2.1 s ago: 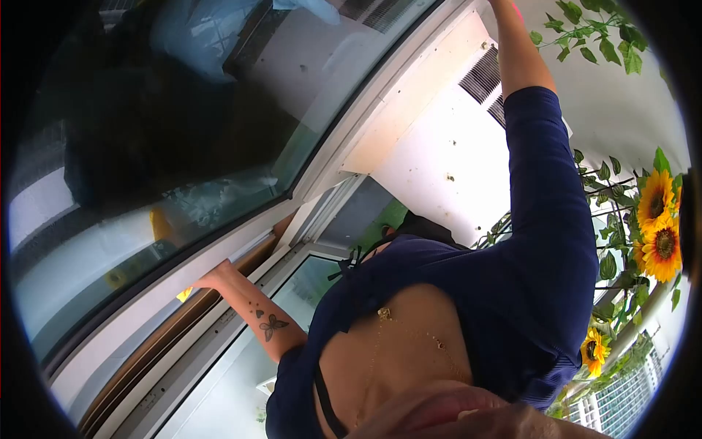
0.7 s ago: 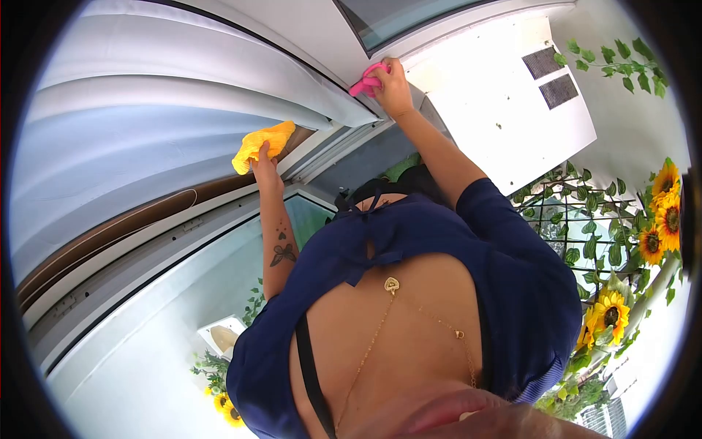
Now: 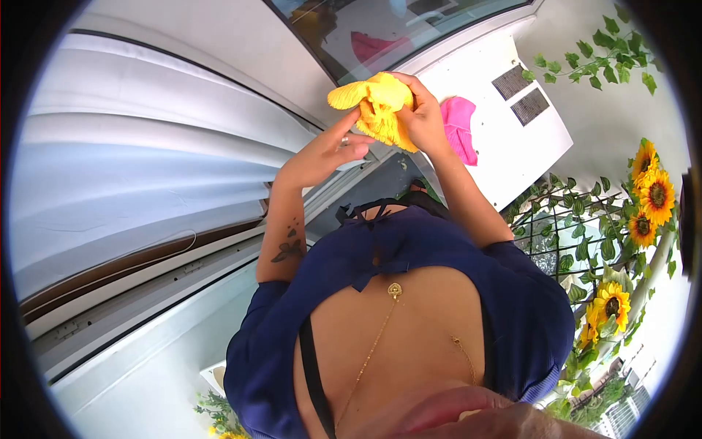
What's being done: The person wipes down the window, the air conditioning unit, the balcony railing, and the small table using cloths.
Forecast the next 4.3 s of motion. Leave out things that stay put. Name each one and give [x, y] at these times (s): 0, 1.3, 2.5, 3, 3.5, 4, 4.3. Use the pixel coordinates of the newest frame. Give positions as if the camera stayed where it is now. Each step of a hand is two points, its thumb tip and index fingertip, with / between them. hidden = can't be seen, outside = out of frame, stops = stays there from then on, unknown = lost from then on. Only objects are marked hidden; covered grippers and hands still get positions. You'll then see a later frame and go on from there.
yellow cloth: [378, 108] [442, 34] [291, 30] hidden hidden hidden hidden
left hand: [365, 134]/[375, 116] [173, 70]/[147, 80] [145, 91]/[154, 67] [162, 82]/[155, 84] [152, 97]/[160, 67] [151, 105]/[160, 82] [149, 85]/[150, 65]
right hand: [388, 104]/[384, 75] [428, 32]/[450, 27] [287, 51]/[259, 33] unknown

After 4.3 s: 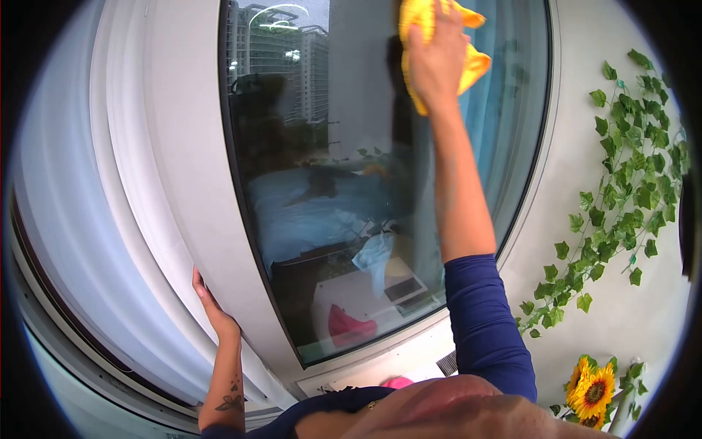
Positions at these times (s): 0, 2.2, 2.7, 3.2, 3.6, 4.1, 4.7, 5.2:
yellow cloth: [437, 46] hidden [436, 219] [421, 267] [424, 286] [433, 312] [290, 409] [285, 420]

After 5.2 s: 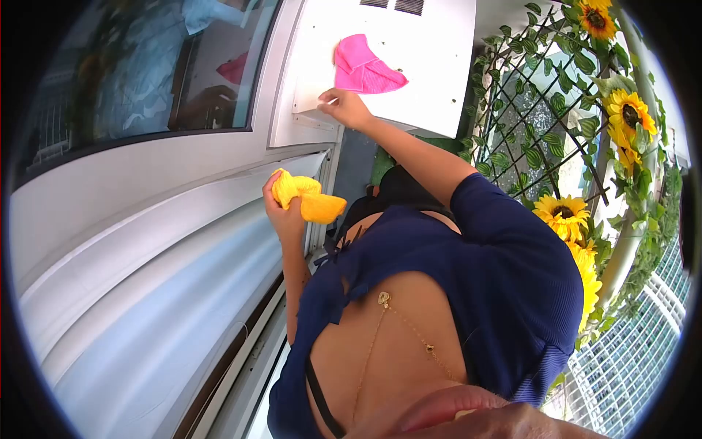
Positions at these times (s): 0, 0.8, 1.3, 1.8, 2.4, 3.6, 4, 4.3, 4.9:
yellow cloth: [305, 196] [334, 196] [334, 206] [339, 213] [335, 219] [337, 219] [335, 222] [337, 224] [341, 234]
pink cloth: [364, 68] [386, 78] [398, 58] [391, 46] [382, 89] [457, 101] [454, 115] [453, 67] [405, 66]
left hand: [294, 194]/[278, 170] [323, 191]/[317, 175] [325, 202]/[316, 187] [330, 209]/[319, 195] [326, 215]/[316, 202] [328, 212]/[318, 199] [326, 214]/[315, 200] [327, 220]/[316, 205] [331, 229]/[321, 218]
right hand: [319, 108]/[322, 96] [377, 92]/[363, 77] [390, 70]/[380, 53] [381, 44]/[381, 42] [370, 105]/[363, 89] [455, 98]/[453, 96] [453, 109]/[450, 107] [451, 51]/[451, 49] [404, 68]/[400, 63]

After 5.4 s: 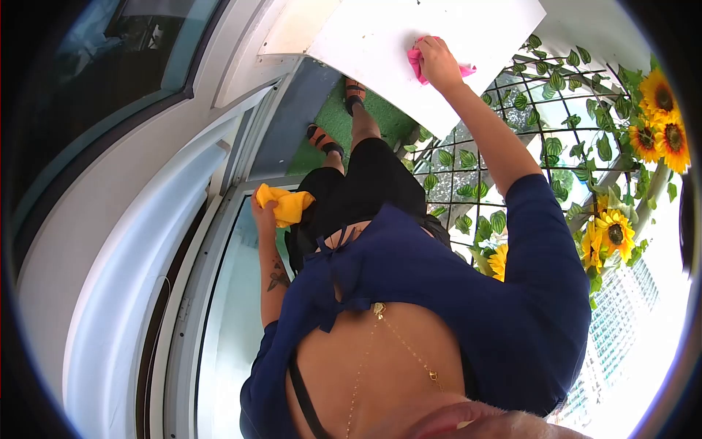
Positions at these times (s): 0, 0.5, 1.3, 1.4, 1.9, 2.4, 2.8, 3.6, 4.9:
yellow cloth: [283, 204] [284, 207] [290, 192] [291, 183] [288, 200] [294, 203] [294, 197] [298, 161] [304, 173]
pink cloth: [428, 61] [427, 38] [422, 17] [423, 25] [423, 23] [430, 12] [340, 26] [347, 28] outside
left hand: [274, 198]/[261, 181] [274, 205]/[262, 190] [279, 190]/[267, 174] [279, 179]/[267, 163] [277, 195]/[265, 181] [283, 200]/[271, 186] [282, 194]/[269, 179] [288, 158]/[276, 143] [292, 167]/[279, 155]
right hand: [422, 43]/[419, 42] [423, 32]/[420, 31] [419, 4]/[418, 0] [419, 2]/outside [421, 3]/[419, 1] outside [326, 17]/[324, 1] [334, 37]/[325, 11] outside

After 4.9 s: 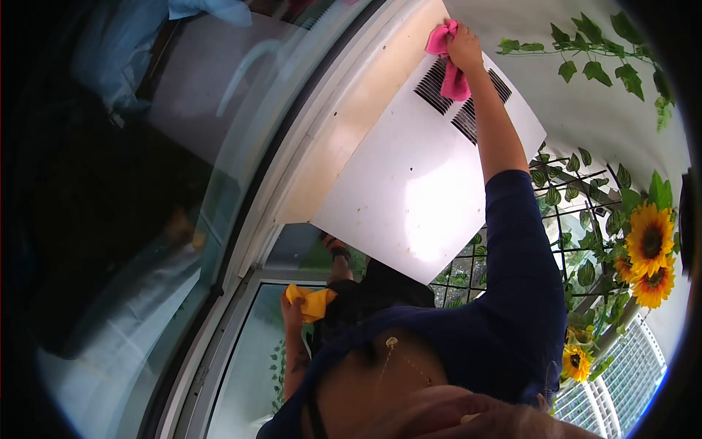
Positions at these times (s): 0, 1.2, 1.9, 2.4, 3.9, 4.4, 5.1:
yellow cloth: [310, 302] [307, 303] [303, 301] [275, 292] [282, 311] [283, 296] [299, 292]
pink cloth: [449, 55] [475, 25] [434, 39] [474, 262] [427, 147] [484, 201] [528, 120]
left hand: [301, 297]/[291, 283] [298, 298]/[288, 284] [294, 295]/[285, 280] [268, 290]/[260, 272] [273, 308]/[265, 292] [276, 294]/[269, 276] [293, 288]/[284, 271]
right hand: [442, 28]/[456, 16] [493, 10]/[501, 6] [410, 46]/[425, 33] [476, 250]/[481, 241] [430, 142]/[427, 137] [482, 201]/[480, 197] [533, 118]/[535, 114]

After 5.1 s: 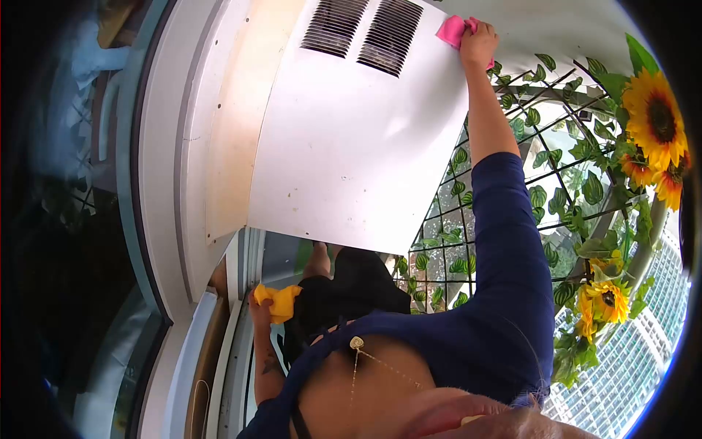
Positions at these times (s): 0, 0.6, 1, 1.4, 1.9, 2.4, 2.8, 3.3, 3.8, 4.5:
yellow cloth: [278, 301] [277, 296] [269, 312] [246, 308] [246, 314] [237, 312] [239, 314] [248, 307] [255, 323] [256, 324]
pink cloth: [458, 33] [449, 26] [329, 210] [410, 197] [264, 212] [426, 243] [402, 244] [415, 221] [249, 182] [213, 314]
left hand: [269, 299]/[258, 284] [269, 294]/[257, 279] [261, 311]/[251, 295] [238, 306]/[229, 288] [238, 310]/[230, 294] [229, 309]/[220, 293] [233, 310]/[224, 294] [241, 304]/[232, 287] [246, 320]/[235, 305] [246, 325]/[234, 309]
right hand: [463, 29]/[464, 24] [446, 14]/[452, 4] [309, 206]/[316, 180] [405, 187]/[410, 171] [252, 215]/[250, 196] [425, 235]/[435, 230] [410, 228]/[412, 225] [413, 216]/[413, 212] [234, 202]/[230, 181] [216, 303]/[204, 295]

